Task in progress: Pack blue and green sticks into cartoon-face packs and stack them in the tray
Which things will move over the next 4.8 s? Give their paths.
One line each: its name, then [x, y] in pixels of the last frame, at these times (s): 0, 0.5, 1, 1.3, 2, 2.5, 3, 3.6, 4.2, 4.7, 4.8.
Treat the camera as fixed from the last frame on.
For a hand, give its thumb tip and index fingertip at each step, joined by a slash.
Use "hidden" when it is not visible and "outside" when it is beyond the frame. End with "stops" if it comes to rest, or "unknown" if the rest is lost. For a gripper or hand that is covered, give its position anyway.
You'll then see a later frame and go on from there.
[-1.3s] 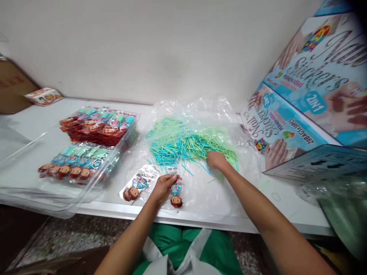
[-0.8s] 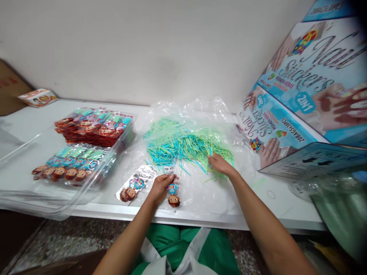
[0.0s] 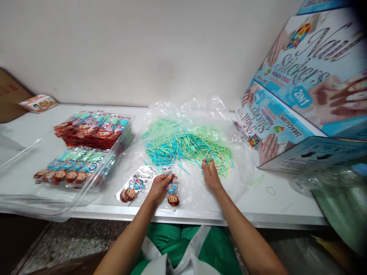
cartoon-face pack: [172, 189] [173, 188] [177, 192] [179, 196] [177, 184] [183, 187] [174, 207] [176, 205] [180, 205] stops
bunch of green sticks: [208, 161] [205, 169] [197, 170] [190, 172] [186, 179] [186, 184] [184, 190] [179, 178] stops
left hand: [172, 177]/[174, 175] [173, 177]/[174, 175] [180, 178]/[182, 174] [185, 182]/[187, 179] [183, 183]/[184, 184] [184, 191]/[184, 186] [190, 196]/[192, 199] [181, 181]/[186, 187] [184, 183]/[189, 186] [184, 184]/[188, 189] [184, 184]/[189, 189]
right hand: [204, 163]/[203, 162] [204, 169]/[202, 171] [194, 172]/[193, 174] [187, 175]/[188, 178] [187, 186]/[182, 173] [193, 191]/[182, 166] [176, 185]/[175, 165] [186, 173]/[185, 176] [187, 176]/[185, 172] [187, 177]/[185, 172] [186, 176]/[184, 176]

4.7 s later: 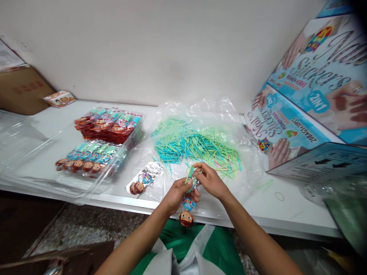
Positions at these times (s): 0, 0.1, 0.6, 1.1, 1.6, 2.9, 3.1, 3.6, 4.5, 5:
cartoon-face pack: [189, 202] [188, 202] [190, 205] [189, 207] [188, 206] [180, 181] [178, 183] [81, 148] [59, 159] [68, 158]
bunch of green sticks: [189, 176] [190, 176] [191, 179] [191, 181] [191, 181] [181, 181] [180, 178] [82, 136] hidden hidden
left hand: [193, 180]/[196, 186] [193, 180]/[197, 186] [193, 181]/[196, 188] [193, 183]/[199, 190] [192, 183]/[199, 189] [186, 188]/[187, 171] [185, 185]/[186, 178] [89, 142]/[81, 139] [123, 153]/[125, 151] [76, 148]/[73, 146]
right hand: [195, 174]/[193, 169] [194, 173]/[192, 173] [196, 174]/[194, 170] [194, 174]/[194, 176] [194, 173]/[193, 175] [195, 176]/[195, 160] [194, 175]/[195, 160] [199, 172]/[201, 158] [194, 176]/[192, 171] [199, 180]/[197, 177]

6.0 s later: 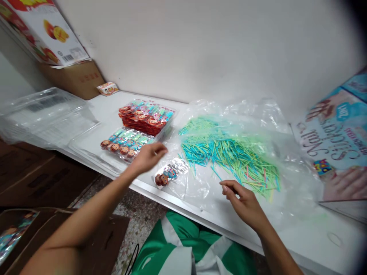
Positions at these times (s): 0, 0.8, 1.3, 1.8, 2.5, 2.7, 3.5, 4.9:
cartoon-face pack: [171, 173] [166, 167] [206, 195] [206, 193] [202, 190] [202, 191] [202, 190] [208, 191]
bunch of green sticks: hidden hidden hidden hidden hidden [240, 166] [249, 162] [246, 176]
left hand: [163, 148]/[163, 146] [163, 158]/[164, 157] [211, 179]/[211, 176] [212, 183]/[208, 184] [205, 179]/[206, 178] [205, 179]/[206, 178] [206, 179]/[206, 178] [213, 181]/[212, 181]
right hand: [225, 189]/[221, 185] [233, 194]/[226, 191] [212, 189]/[211, 192] [255, 194]/[251, 186] [235, 166]/[243, 169] [237, 170]/[240, 170] [247, 163]/[241, 167] [242, 176]/[235, 175]

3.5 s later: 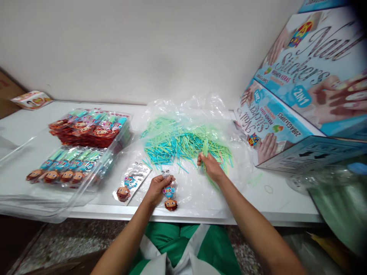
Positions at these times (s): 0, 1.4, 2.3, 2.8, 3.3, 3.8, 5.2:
cartoon-face pack: [169, 192] [171, 192] [180, 185] [170, 210] [174, 204] [176, 205] [178, 208]
bunch of green sticks: [205, 151] [203, 165] [185, 181] [186, 186] [177, 174] [178, 176] [182, 182]
left hand: [171, 179]/[173, 177] [175, 180]/[176, 179] [184, 191]/[184, 186] [188, 192]/[188, 197] [180, 179]/[185, 182] [182, 181]/[186, 184] [184, 184]/[188, 188]
right hand: [203, 153]/[200, 157] [199, 166]/[194, 167] [189, 190]/[177, 170] [177, 175]/[174, 164] [184, 167]/[182, 169] [185, 176]/[183, 173] [185, 176]/[183, 177]

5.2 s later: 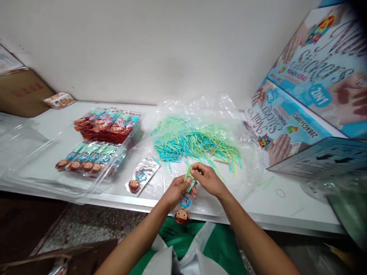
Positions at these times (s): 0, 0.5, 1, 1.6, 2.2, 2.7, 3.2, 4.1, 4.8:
cartoon-face pack: [185, 201] [185, 202] [185, 200] [183, 200] [181, 189] [184, 181] [106, 159] hidden [70, 154]
bunch of green sticks: [189, 177] [189, 178] [190, 180] [191, 181] [187, 172] [184, 177] [109, 146] hidden hidden
left hand: [192, 179]/[195, 184] [192, 179]/[195, 185] [191, 179]/[195, 184] [192, 181]/[195, 188] [185, 175]/[191, 178] [187, 183]/[187, 166] [112, 155]/[108, 150] unknown
right hand: [193, 172]/[191, 173] [193, 172]/[191, 170] [194, 176]/[192, 175] [192, 170]/[189, 171] [208, 158]/[205, 159] [196, 168]/[195, 171] [198, 165]/[199, 165] [195, 168]/[197, 168] [196, 172]/[192, 173]

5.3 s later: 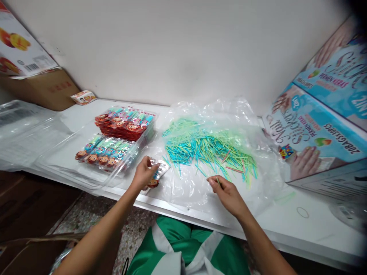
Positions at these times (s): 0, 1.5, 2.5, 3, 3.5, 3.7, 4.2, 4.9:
cartoon-face pack: [156, 173] [186, 190] [187, 191] [187, 191] [187, 191] [187, 190] [190, 192] [196, 183]
bunch of green sticks: hidden hidden [234, 159] [230, 165] [244, 166] [240, 164] [218, 177] [204, 182]
left hand: [162, 165]/[155, 166] [191, 176]/[192, 176] [191, 176]/[192, 176] [191, 176]/[192, 176] [191, 176]/[192, 176] [192, 176]/[192, 175] [194, 177]/[195, 176] [199, 185]/[199, 186]
right hand: [209, 182]/[206, 182] [222, 177]/[231, 177] [229, 161]/[229, 164] [227, 165]/[224, 168] [240, 161]/[231, 161] [240, 158]/[233, 162] [215, 175]/[211, 178] [204, 188]/[199, 171]

